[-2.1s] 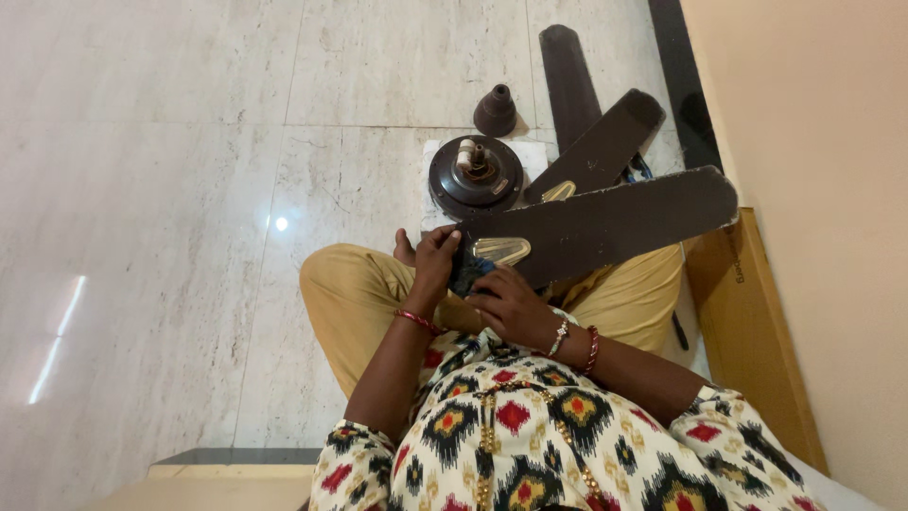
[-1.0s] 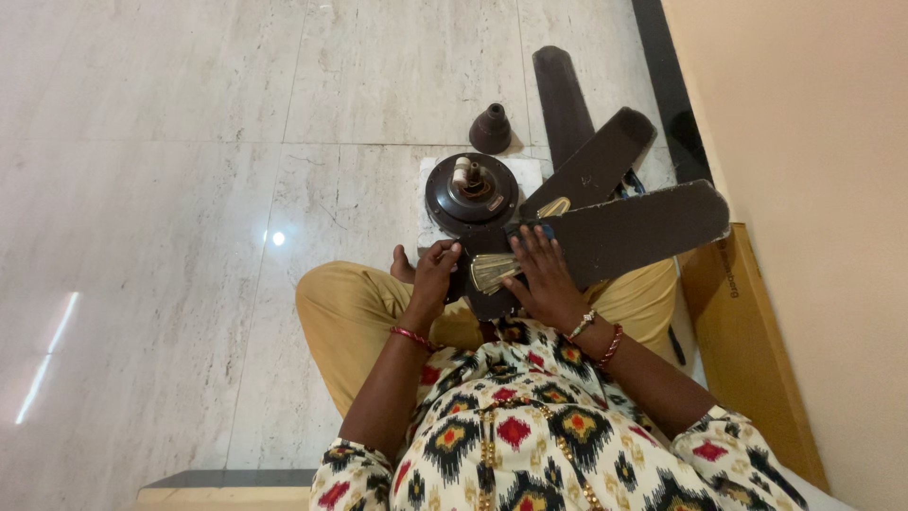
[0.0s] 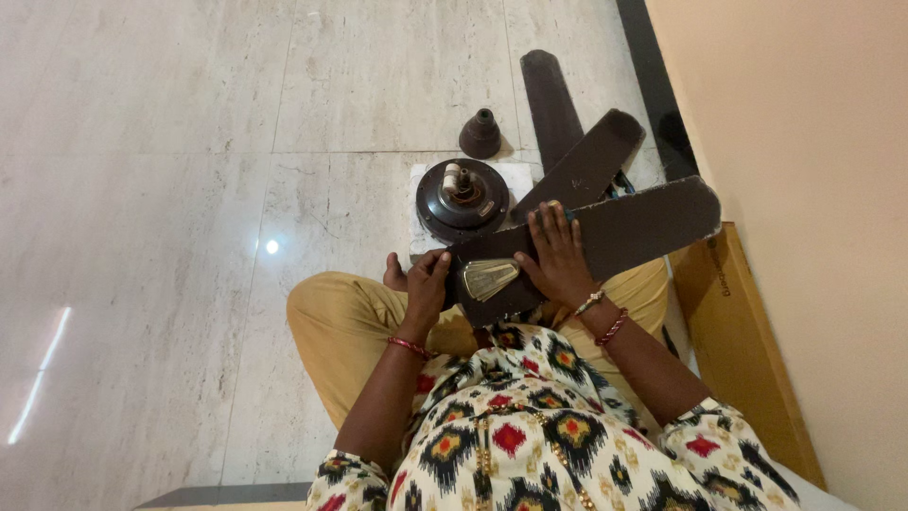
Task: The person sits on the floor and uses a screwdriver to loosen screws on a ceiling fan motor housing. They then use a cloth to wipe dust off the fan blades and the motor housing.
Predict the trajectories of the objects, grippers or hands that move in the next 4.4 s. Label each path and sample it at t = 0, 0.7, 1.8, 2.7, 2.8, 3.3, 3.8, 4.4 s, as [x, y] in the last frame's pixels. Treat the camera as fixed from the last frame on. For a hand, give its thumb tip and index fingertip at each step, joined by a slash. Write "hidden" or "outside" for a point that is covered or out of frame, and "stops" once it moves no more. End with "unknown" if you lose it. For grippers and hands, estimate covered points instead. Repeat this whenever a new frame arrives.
dark brown fan blade with gold ornament: [572, 244] [569, 246] [570, 246] [572, 230] [571, 228] [545, 225] [489, 209] [467, 189]
small blue cloth: [558, 221] [577, 235] [601, 245] [513, 232] [507, 227] [556, 179] [582, 145] [558, 135]
left hand: [446, 256]/[453, 257] [444, 255]/[452, 256] [450, 255]/[452, 251] [435, 254]/[439, 249] [435, 253]/[438, 247] [417, 254]/[421, 244] [360, 224]/[365, 215] [341, 212]/[348, 206]
right hand: [519, 257]/[534, 214] [530, 260]/[556, 221] [555, 268]/[575, 231] [485, 281]/[488, 230] [478, 277]/[481, 224] [531, 216]/[548, 169] [556, 152]/[582, 116] [527, 150]/[541, 125]

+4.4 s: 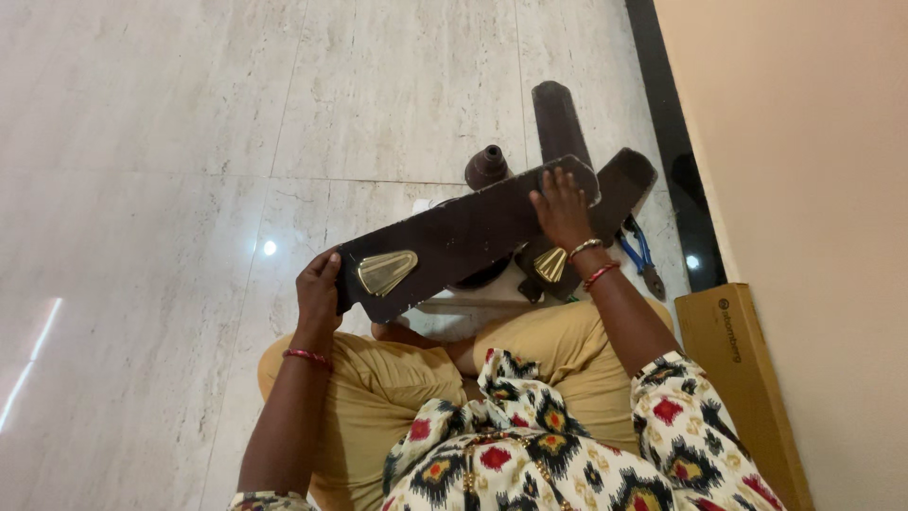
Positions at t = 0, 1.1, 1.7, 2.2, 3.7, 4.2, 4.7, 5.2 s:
dark brown fan blade with gold ornament: [467, 236] [465, 239] [465, 240] [467, 244] [460, 236] [486, 240] [478, 234] [476, 232]
small blue cloth: [562, 185] [451, 231] hidden hidden [599, 204] [636, 204] [614, 203] [617, 194]
left hand: [337, 254]/[344, 246] [330, 241]/[327, 259] [327, 239]/[325, 262] [331, 237]/[327, 256] [286, 224]/[312, 253] [312, 233]/[344, 255] [321, 236]/[337, 246] [326, 235]/[342, 246]
right hand: [530, 197]/[545, 172] [418, 272]/[427, 228] [451, 227]/[467, 191] [531, 203]/[559, 177] [619, 174]/[608, 182] [655, 194]/[644, 197] [636, 184]/[625, 178] [613, 179]/[626, 174]

